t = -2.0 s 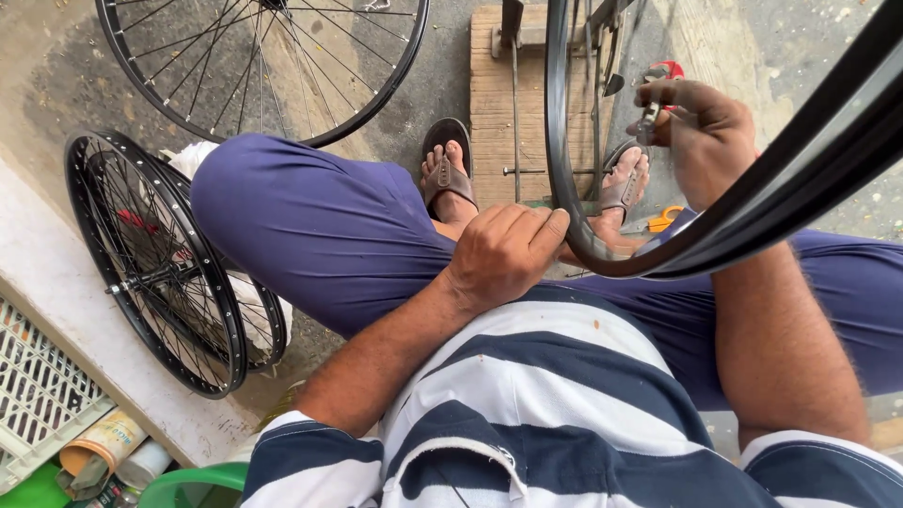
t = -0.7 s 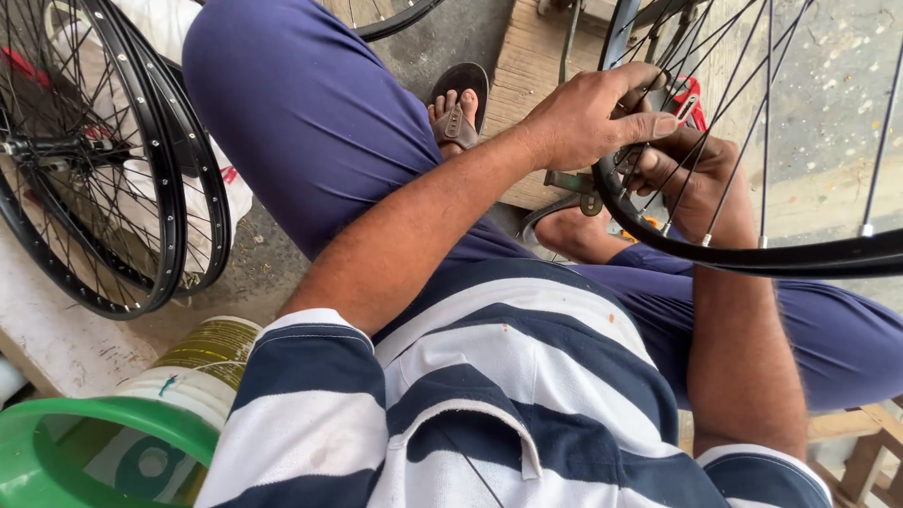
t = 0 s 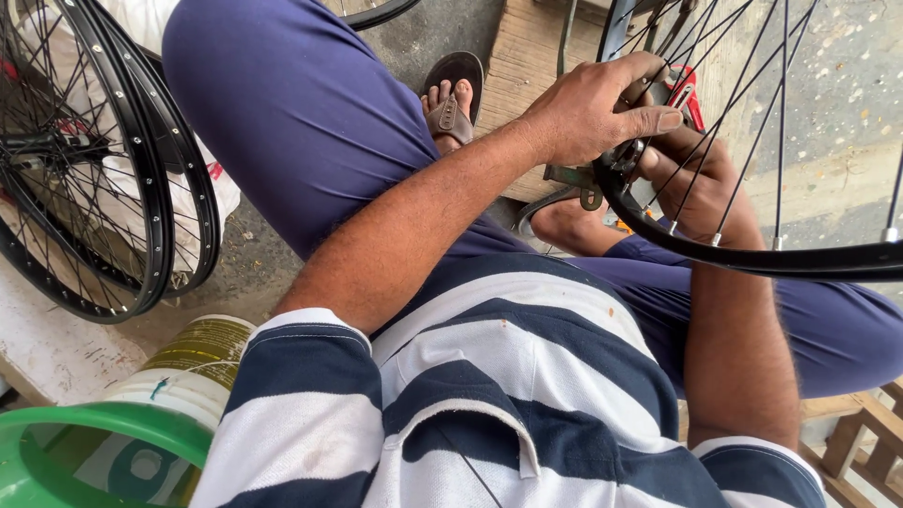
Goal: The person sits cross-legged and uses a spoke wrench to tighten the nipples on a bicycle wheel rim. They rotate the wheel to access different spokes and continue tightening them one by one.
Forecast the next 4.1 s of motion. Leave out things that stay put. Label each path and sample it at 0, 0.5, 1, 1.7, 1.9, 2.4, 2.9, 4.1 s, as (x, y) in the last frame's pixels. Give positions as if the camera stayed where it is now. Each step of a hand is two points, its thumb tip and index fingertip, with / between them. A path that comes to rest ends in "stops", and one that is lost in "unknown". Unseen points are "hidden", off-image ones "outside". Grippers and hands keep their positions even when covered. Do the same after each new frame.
round metal spoke wrench: (629, 155) (628, 148) (639, 150) (634, 153) (632, 151) (635, 150) (633, 177) (689, 204)
left hand: (679, 121)/(662, 67) (676, 123)/(656, 70) (685, 131)/(663, 80) (684, 121)/(660, 23) (687, 120)/(662, 22) (687, 127)/(662, 27) (701, 139)/(676, 42) (755, 129)/(707, 50)
right hand: (649, 153)/(634, 131) (700, 114)/(641, 106) (650, 156)/(671, 147) (643, 159)/(646, 139) (639, 153)/(637, 136) (690, 112)/(651, 117) (693, 133)/(656, 141) (731, 218)/(688, 181)

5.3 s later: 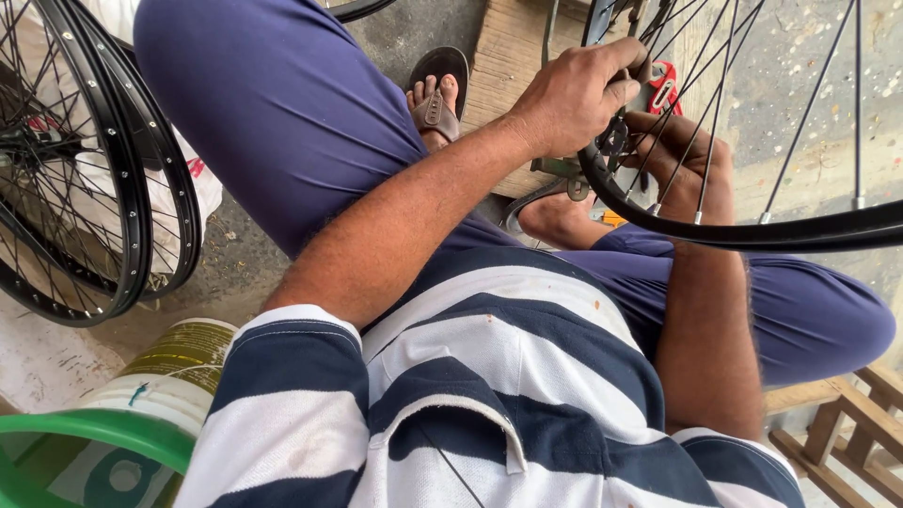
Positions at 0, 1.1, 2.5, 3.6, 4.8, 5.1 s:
black spoked bicycle wheel: (745, 116) (746, 113) (749, 121) (796, 93) (731, 147) (728, 148)
round metal spoke wrench: (615, 138) hidden (616, 149) (613, 158) (657, 121) (634, 174)
left hand: (634, 82)/(634, 72) (633, 130)/(623, 81) (666, 109)/(647, 38) (687, 120)/(657, 88) (595, 214)/(604, 188) (593, 213)/(603, 189)
right hand: (635, 137)/(630, 112) (621, 155)/(627, 123) (622, 137)/(622, 116) (609, 167)/(626, 130) (664, 126)/(675, 123) (636, 169)/(625, 162)

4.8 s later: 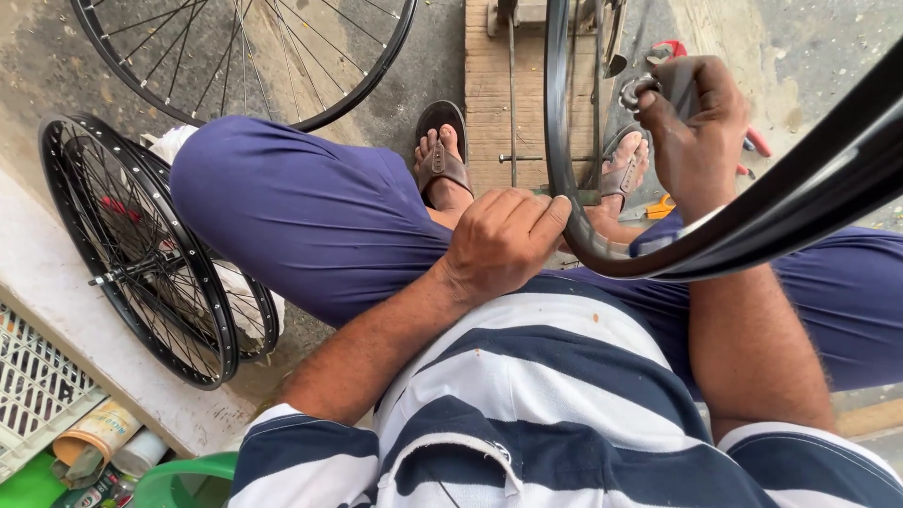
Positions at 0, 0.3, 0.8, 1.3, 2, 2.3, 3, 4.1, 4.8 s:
black spoked bicycle wheel: (691, 120) (690, 121) (695, 128) (687, 126) (703, 92) (719, 87) (716, 88) (706, 85) (729, 79)
round metal spoke wrench: (639, 95) (642, 149) hidden hidden (609, 148) (600, 144) (589, 144) (625, 124) (591, 143)
left hand: (564, 224)/(562, 197) (563, 223)/(563, 199) (562, 220)/(563, 199) (564, 221)/(559, 198) (629, 77)/outside (629, 65)/(615, 14) (625, 60)/(616, 21) (627, 77)/outside (645, 76)/outside
right hand: (649, 97)/(660, 90) (642, 144)/(629, 139) (603, 156)/(604, 157) (608, 160)/(611, 156) (624, 156)/(615, 118) (609, 151)/(611, 118) (581, 152)/(580, 118) (633, 128)/(622, 100) (584, 149)/(581, 121)

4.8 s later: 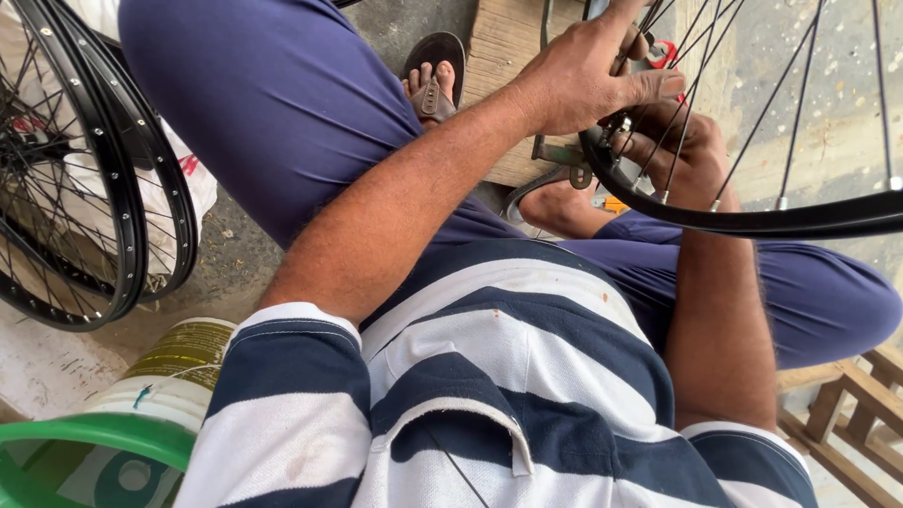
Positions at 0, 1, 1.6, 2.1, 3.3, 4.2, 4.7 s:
black spoked bicycle wheel: (745, 110) (770, 109) (765, 112) (764, 113) (757, 108) stops
round metal spoke wrench: (618, 134) (700, 189) (623, 124) (632, 160) (626, 118) (614, 124) (647, 168)
left hand: (678, 87)/outside (752, 108)/outside (676, 101)/outside (704, 107)/(669, 1) (666, 69)/(655, 1) (670, 81)/(657, 28) (706, 97)/(678, 66)
right hand: (613, 137)/(612, 111) (741, 195)/(701, 142) (641, 97)/(623, 101) (643, 157)/(635, 140) (624, 119)/(626, 101) (613, 125)/(619, 109) (672, 168)/(651, 121)

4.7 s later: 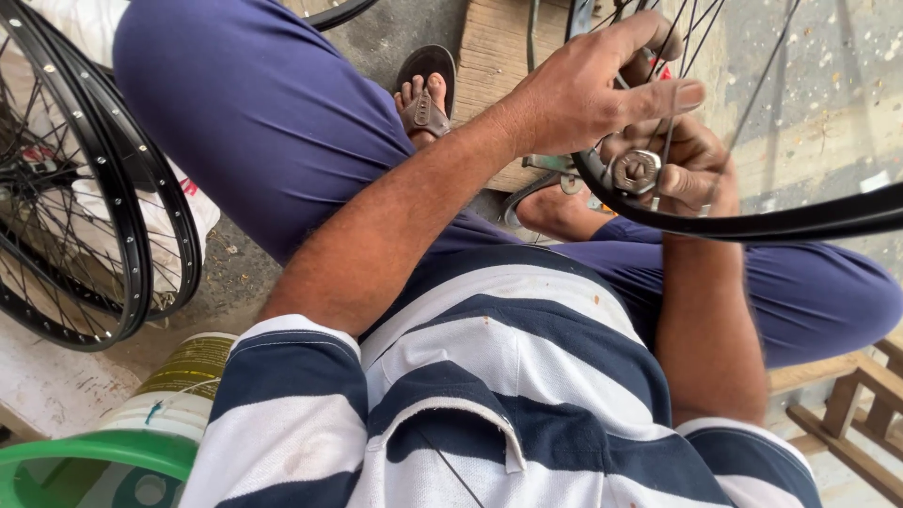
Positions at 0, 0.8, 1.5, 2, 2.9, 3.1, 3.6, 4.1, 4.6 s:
black spoked bicycle wheel: (739, 113) (748, 109) (751, 103) (737, 99) (777, 121) (722, 129) (724, 131) (721, 130) (752, 116)
round metal spoke wrench: (636, 171) (634, 129) (608, 135) (610, 136) (661, 90) (664, 95) (655, 113) (619, 150) (623, 134)
left hand: (690, 99)/(663, 68) (651, 80)/(632, 51) (644, 81)/(623, 76) (620, 118)/(600, 90) (654, 244)/(657, 212) (570, 204)/(587, 172) (586, 209)/(595, 178) (581, 202)/(589, 177) (633, 155)/(614, 123)
right hand: (661, 170)/(638, 124) (635, 122)/(638, 97) (620, 139)/(618, 112) (601, 141)/(618, 111) (667, 98)/(682, 84) (671, 97)/(683, 89) (669, 108)/(669, 112) (624, 156)/(624, 143) (633, 146)/(634, 108)

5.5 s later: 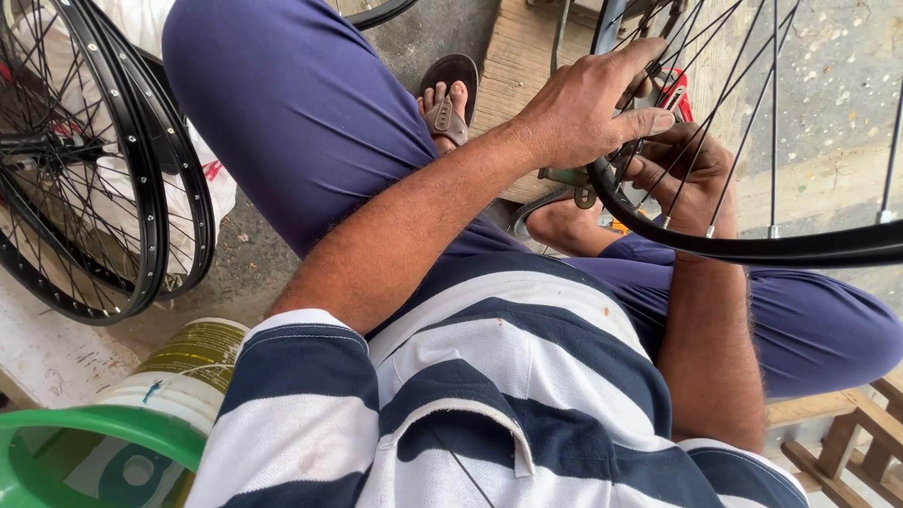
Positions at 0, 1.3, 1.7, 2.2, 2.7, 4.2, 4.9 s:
black spoked bicycle wheel: (752, 124) (755, 118) (758, 110) (754, 112) (748, 108) (755, 107) (754, 102)
round metal spoke wrench: (625, 158) (621, 145) (621, 155) (649, 137) (621, 138) (652, 134) (623, 130)
left hand: (670, 122)/(660, 40) (670, 122)/(655, 38) (678, 125)/(659, 36) (664, 91)/(638, 5) (672, 107)/(647, 17) (665, 69)/(651, 43) (626, 150)/(619, 125)
right hand: (631, 162)/(643, 137) (674, 96)/(630, 106) (623, 168)/(636, 145) (652, 142)/(664, 118) (636, 142)/(642, 117) (656, 140)/(665, 110) (640, 152)/(651, 127)

